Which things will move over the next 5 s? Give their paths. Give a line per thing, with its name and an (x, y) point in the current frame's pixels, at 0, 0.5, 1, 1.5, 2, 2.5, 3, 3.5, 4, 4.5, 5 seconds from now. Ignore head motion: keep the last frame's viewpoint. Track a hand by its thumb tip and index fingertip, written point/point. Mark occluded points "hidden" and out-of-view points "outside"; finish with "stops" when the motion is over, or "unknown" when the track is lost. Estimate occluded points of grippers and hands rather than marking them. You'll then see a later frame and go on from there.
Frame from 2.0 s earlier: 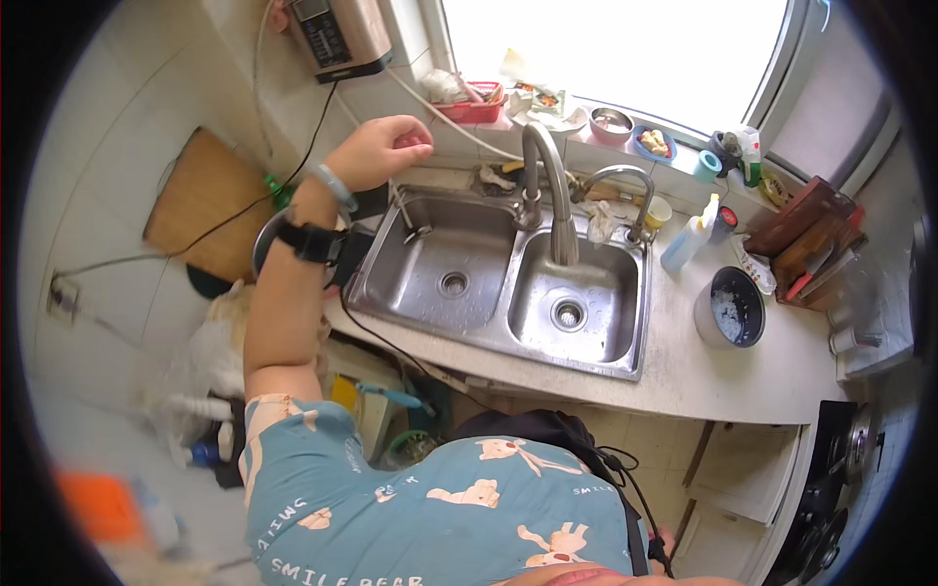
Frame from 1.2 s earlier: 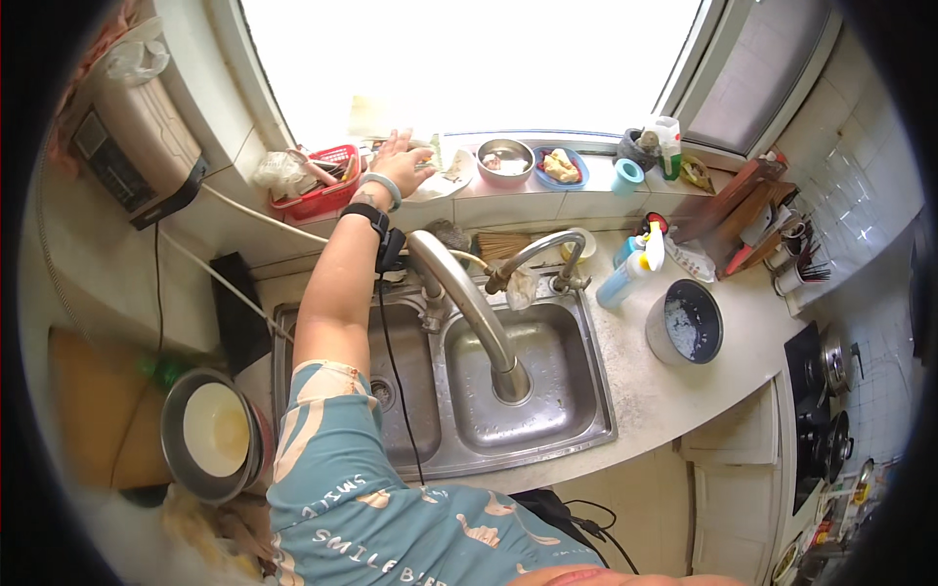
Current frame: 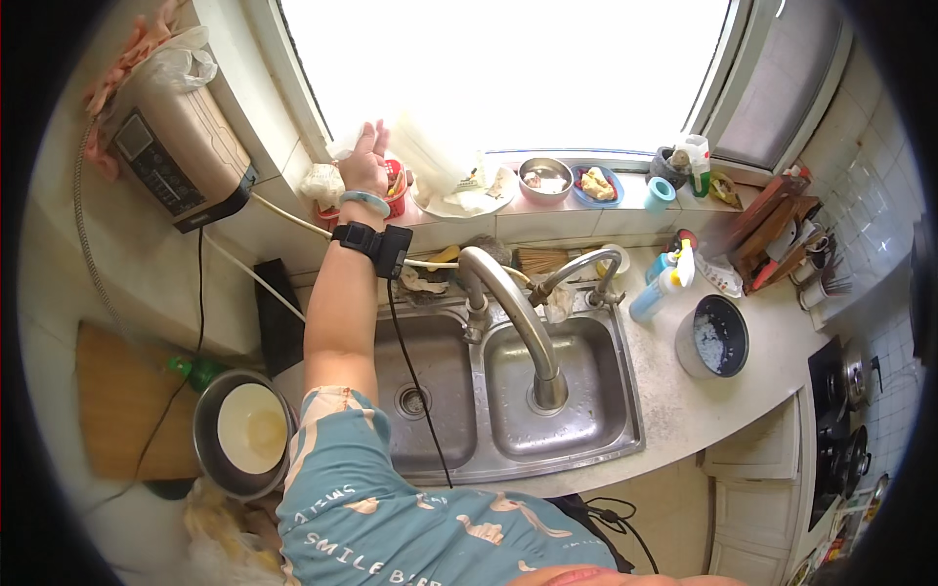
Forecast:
white wet wipe: (346, 146) (401, 144) (388, 133) (463, 377) (536, 400) (548, 379) (551, 382) (533, 379) (540, 380) (624, 419) (711, 436)
soft pack of wipes: (427, 151) (438, 181) stops
metal faucet handle: (475, 325) (475, 325) (475, 325) (475, 325) (466, 301) (473, 333) (473, 333) (455, 324) (448, 303) hidden hidden
left hand: (365, 127)/(375, 126) (380, 139)/(405, 139) (383, 129)/(412, 118) (480, 395)/(479, 392) (475, 332)/(471, 321) (540, 381)/(546, 377) (534, 386)/(541, 376) (419, 308)/(430, 313) (443, 290)/(464, 285) (454, 351)/(460, 347) (711, 439)/(707, 435)
right hand: (648, 579)/(641, 583) outside outside (663, 478)/(665, 466) (548, 402)/(541, 397) (541, 391)/(532, 383) (559, 369)/(542, 371) (531, 378)/(527, 368) (535, 383)/(528, 383) (620, 426)/(617, 417) (712, 444)/(711, 432)

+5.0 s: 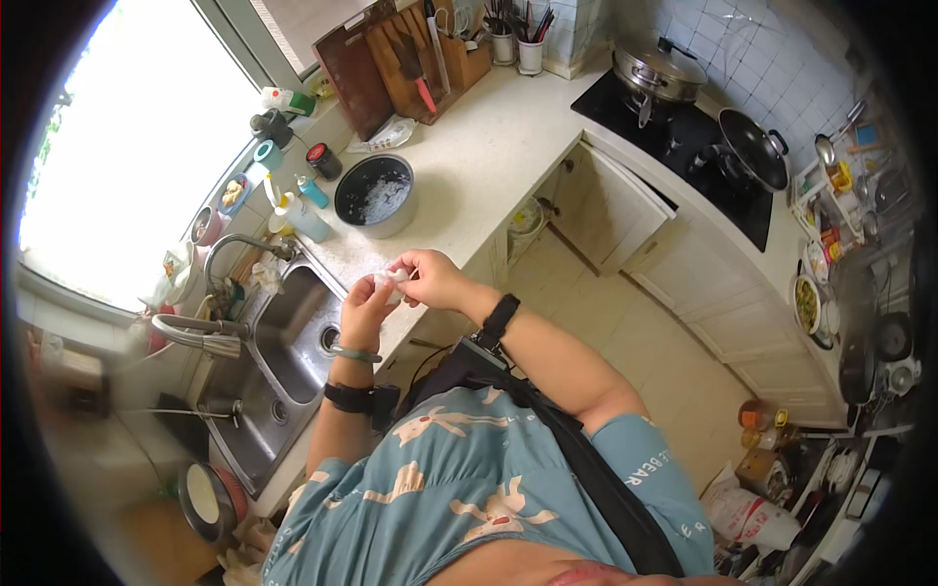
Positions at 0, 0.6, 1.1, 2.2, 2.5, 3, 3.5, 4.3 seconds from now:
white wet wipe: (391, 280) (435, 205) (420, 255) (455, 255) (462, 252) (485, 279) (529, 448) (616, 577)
black-handled scraper: hidden hidden hidden hidden hidden (470, 23) (517, 355) (582, 577)
left hand: (387, 284)/(390, 282) (429, 222)/(430, 218) (420, 253)/(417, 257) (446, 250)/(442, 257) (472, 249)/(455, 256) (473, 284)/(474, 290) (528, 443)/(507, 454) (613, 575)/(608, 577)
right hand: (396, 286)/(392, 276) (435, 202)/(441, 200) (470, 128)/(471, 131) (463, 53)/(460, 53) (467, 43)/(464, 44) (477, 26)/(469, 21) (495, 388)/(476, 407) (603, 572)/(590, 579)

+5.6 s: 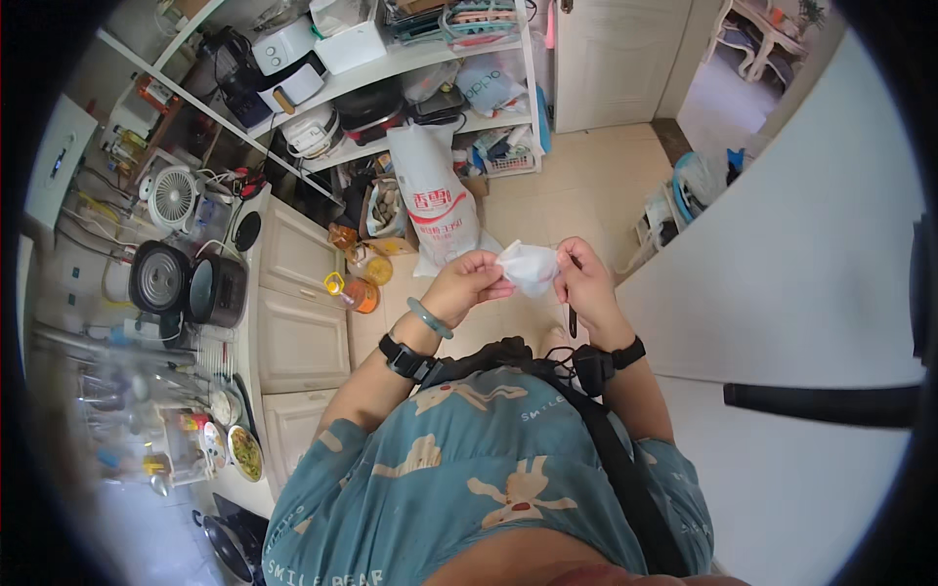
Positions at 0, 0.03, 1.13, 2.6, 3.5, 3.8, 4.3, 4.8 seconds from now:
white wet wipe: (528, 267) (526, 259) (561, 115) (686, 42) (732, 58) (726, 69) (700, 44) (684, 40)
black-handled scraper: (572, 300) (572, 293) (644, 168) (730, 129) (779, 120) (791, 114) (794, 145) (771, 102)
left hand: (500, 271)/(508, 263) (497, 260)/(506, 254) (545, 100)/(542, 109) (688, 40)/(684, 43) (739, 51)/(734, 55) (723, 66)/(723, 66) (697, 43)/(697, 46) (678, 34)/(679, 36)
right hand: (562, 252)/(558, 257) (561, 243)/(557, 247) (660, 142)/(662, 145) (735, 127)/(730, 127) (781, 118)/(778, 117) (793, 112)/(789, 114) (793, 139)/(789, 140) (771, 103)/(770, 106)

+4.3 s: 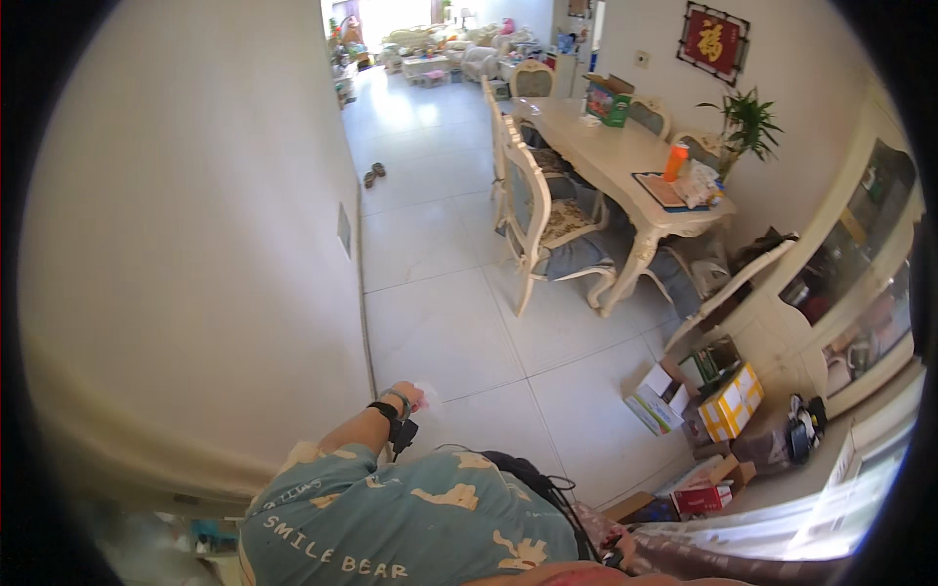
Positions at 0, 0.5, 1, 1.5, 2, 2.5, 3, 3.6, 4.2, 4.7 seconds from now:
white wet wipe: (427, 397) (387, 404) (370, 334) (337, 325) (341, 280) (360, 207) (338, 205) (353, 171) (365, 147) (368, 156)
black-handled scraper: (616, 539) (612, 424) (592, 395) (526, 290) (515, 260) (493, 210) (475, 170) (497, 187) (495, 160) (490, 138)
left hand: (420, 397)/(417, 407) (374, 394)/(377, 398) (364, 330)/(366, 336) (334, 318)/(335, 325) (332, 272)/(332, 277) (351, 203)/(348, 211) (332, 198)/(333, 203) (352, 158)/(351, 162) (359, 144)/(358, 147) (359, 151)/(358, 153)
right hand: (618, 527)/(611, 525) (610, 430)/(607, 432) (586, 396)/(589, 404) (524, 297)/(529, 301) (508, 273)/(510, 275) (500, 249)/(501, 255) (474, 171)/(476, 173) (491, 188)/(493, 193) (490, 162)/(494, 166) (486, 139)/(487, 142)

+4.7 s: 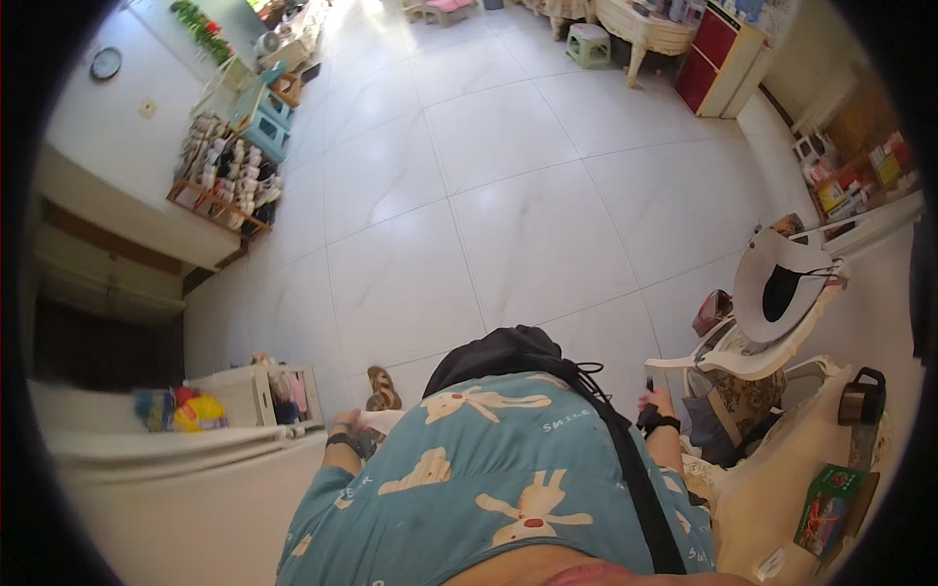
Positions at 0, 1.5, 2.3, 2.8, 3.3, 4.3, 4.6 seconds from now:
white wet wipe: (378, 423) (445, 173) (448, 150) (442, 135) (454, 72) (468, 0) outside
black-handled scraper: (649, 384) hidden (678, 143) (652, 122) (633, 95) (605, 50) (599, 41)
left hand: (354, 411)/(355, 417) (444, 163)/(442, 172) (445, 143)/(447, 150) (433, 129)/(435, 134) (435, 67)/(433, 75) (470, 2)/(469, 4) (494, 6)/(493, 7)
right hand: (642, 389)/(641, 391) (682, 309)/(679, 313) (678, 149)/(677, 150) (655, 123)/(653, 125) (631, 96)/(631, 99) (603, 50)/(603, 54) (597, 41)/(596, 44)

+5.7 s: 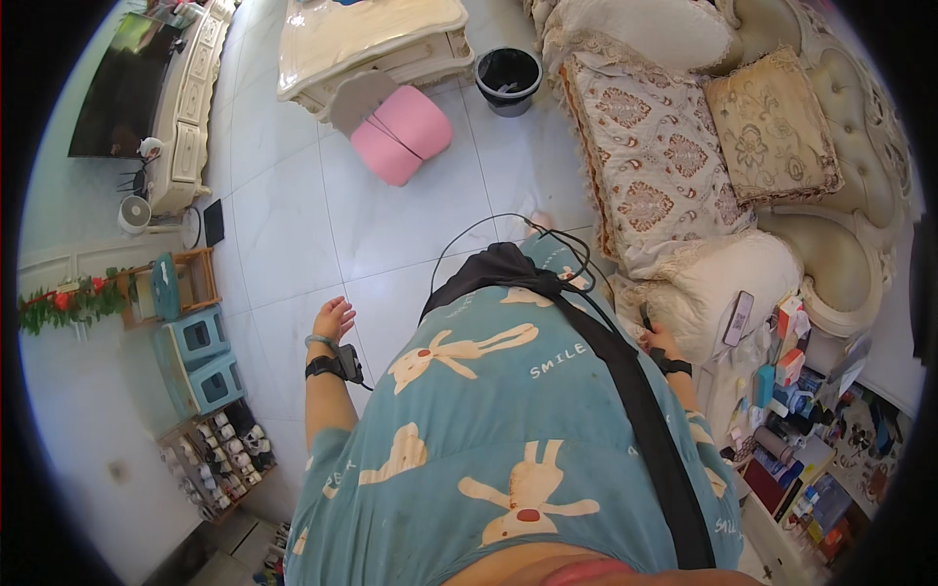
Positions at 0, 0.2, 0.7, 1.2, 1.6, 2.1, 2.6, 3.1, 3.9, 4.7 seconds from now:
black-handled scraper: (646, 319) (659, 311) (658, 260) (632, 275) (645, 308) (650, 268) (632, 267) (644, 270) (635, 281) (628, 275)
left hand: (342, 303)/(341, 299) (331, 322)/(330, 315) (359, 378)/(360, 378) (345, 387)/(345, 385) (344, 360)/(343, 357) (377, 365)/(377, 363) (347, 379)/(347, 377) (369, 377)/(368, 376) (359, 361)/(358, 359) (376, 375)/(376, 372)
right hand: (646, 331)/(643, 333) (659, 324)/(657, 324) (661, 276)/(660, 273) (633, 284)/(631, 279) (645, 321)/(644, 318) (652, 284)/(650, 275) (633, 281)/(631, 275) (641, 286)/(639, 278) (638, 293)/(634, 286) (631, 286)/(630, 279)

